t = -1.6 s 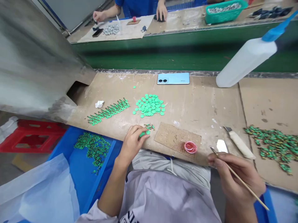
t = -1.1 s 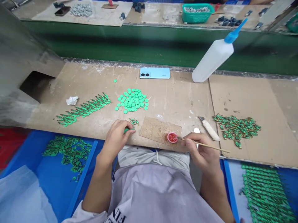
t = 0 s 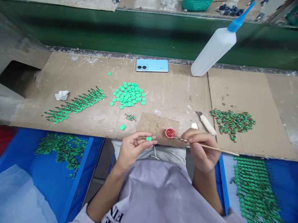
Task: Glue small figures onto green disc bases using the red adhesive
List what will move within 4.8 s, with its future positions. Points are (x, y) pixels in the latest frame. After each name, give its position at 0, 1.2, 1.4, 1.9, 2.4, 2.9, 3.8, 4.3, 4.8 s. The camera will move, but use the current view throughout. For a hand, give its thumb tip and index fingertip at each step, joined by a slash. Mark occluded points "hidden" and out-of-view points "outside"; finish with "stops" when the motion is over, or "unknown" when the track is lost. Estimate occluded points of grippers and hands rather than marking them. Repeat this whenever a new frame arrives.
thin wooden glue applicator stick: (207, 147) (188, 132) (188, 131) (192, 133) (191, 134) (208, 158) (192, 163) (188, 165) (195, 165)
green disc base: (149, 139) (151, 139) (151, 139) (154, 145) (154, 141) (159, 146) (160, 148) stops
left hand: (155, 142)/(152, 136) (155, 139)/(152, 139) (156, 140)/(156, 137) (161, 150)/(156, 144) (161, 145)/(156, 140) (163, 150)/(163, 143) (164, 152)/(167, 144) (161, 151)/(166, 146) (164, 152)/(167, 145)
right hand: (193, 143)/(189, 142) (175, 129)/(173, 134) (176, 128)/(173, 134) (178, 130)/(175, 134) (176, 132)/(173, 134) (186, 153)/(179, 152) (174, 156)/(167, 158) (165, 160)/(164, 160) (174, 157)/(169, 161)

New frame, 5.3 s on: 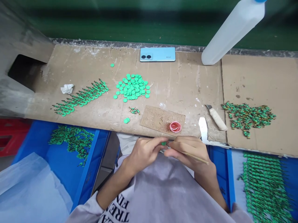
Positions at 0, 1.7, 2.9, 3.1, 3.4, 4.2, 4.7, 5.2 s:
thin wooden glue applicator stick: (189, 155) (221, 154) (151, 117) (142, 114) (142, 113) (189, 148) stops
green disc base: (163, 144) (159, 143) (148, 136) (143, 136) (141, 135) (157, 141) (162, 144) (161, 145)
left hand: (162, 143)/(170, 140) (165, 149)/(165, 140) (152, 138)/(154, 131) (147, 137)/(148, 134) (146, 137)/(146, 133) (163, 144)/(163, 138) (168, 149)/(168, 141) (169, 150)/(164, 142)
right hand: (165, 154)/(169, 153) (204, 143)/(194, 138) (146, 115)/(144, 115) (140, 114)/(139, 113) (141, 113)/(140, 113) (168, 144)/(169, 145) stops

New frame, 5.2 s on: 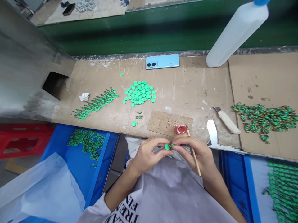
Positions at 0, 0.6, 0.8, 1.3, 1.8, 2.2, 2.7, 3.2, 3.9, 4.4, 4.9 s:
green disc base: (167, 147) (167, 147) (167, 149) (166, 157) (168, 161) (169, 159) (170, 157) (169, 157) (168, 158) (170, 157) (171, 159)
small green and brown figure: (172, 145) (171, 144) (170, 146) (168, 152) (169, 154) (170, 153) (171, 152) (170, 151) (169, 152) (171, 152) (172, 154)
left hand: (175, 152)/(170, 144) (175, 153)/(169, 145) (175, 153)/(169, 149) (177, 167)/(164, 157) (178, 175)/(156, 165) (179, 172)/(160, 160) (179, 164)/(165, 160) (173, 157)/(165, 161) (178, 166)/(164, 158) (179, 165)/(165, 159) (182, 170)/(164, 160)
right hand: (174, 145)/(173, 147) (173, 145)/(172, 146) (172, 146)/(172, 148) (168, 151)/(168, 153) (168, 152)/(168, 152) (170, 149)/(170, 151) (170, 148)/(170, 149) (170, 148)/(169, 149) (169, 150)/(169, 150) (168, 150)/(173, 149) (170, 151)/(175, 150)

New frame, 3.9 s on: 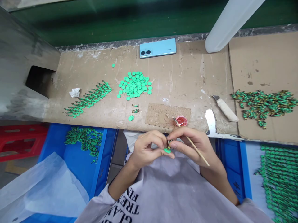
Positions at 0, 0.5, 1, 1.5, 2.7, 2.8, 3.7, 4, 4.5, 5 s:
left hand: (177, 158)/(163, 151) (178, 157)/(164, 153) (182, 162)/(162, 153) (178, 157)/(160, 154) (177, 157)/(160, 156) (178, 158)/(161, 155) (180, 159)/(161, 151) (179, 159)/(161, 153) (182, 159)/(163, 153) (181, 160)/(163, 154)
right hand: (167, 143)/(168, 143) (167, 143)/(172, 142) (169, 144)/(174, 142) (170, 144)/(174, 142) (168, 143)/(170, 139) (169, 142)/(170, 138) (170, 142)/(171, 140) (169, 143)/(172, 141) stops

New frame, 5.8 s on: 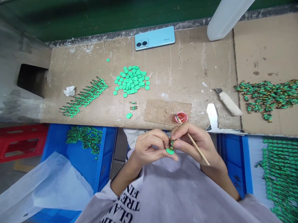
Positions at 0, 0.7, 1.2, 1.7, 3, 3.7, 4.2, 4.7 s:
left hand: (181, 162)/(162, 153) (181, 165)/(162, 153) (181, 166)/(163, 153) (181, 166)/(162, 152) (183, 167)/(163, 152) stops

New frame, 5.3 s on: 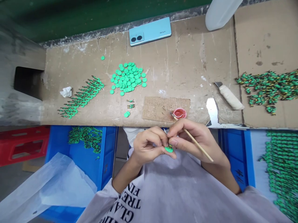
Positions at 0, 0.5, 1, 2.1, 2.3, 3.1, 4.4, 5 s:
thin wooden glue applicator stick: (192, 138) (192, 138) (189, 135) (190, 136) (190, 135) (192, 135) (191, 139) (199, 143)
green disc base: (169, 149) (168, 148) (167, 146) (168, 146) (169, 146) (170, 146) (171, 151) (174, 154)
small green and brown figure: (169, 144) (169, 144) (168, 141) (169, 142) (169, 142) (171, 142) (170, 146) (177, 149)
left hand: (179, 158)/(159, 150) (178, 153)/(152, 151) (177, 151)/(151, 153) (175, 145)/(158, 152) (175, 146)/(155, 153) (180, 153)/(163, 147) (179, 156)/(153, 158) (179, 156)/(168, 163)
right hand: (167, 141)/(170, 139) (167, 139)/(171, 137) (166, 135)/(169, 136) (164, 139)/(171, 137) (163, 140)/(172, 137) (167, 139)/(175, 138) (169, 144)/(173, 142) (178, 151)/(180, 148)

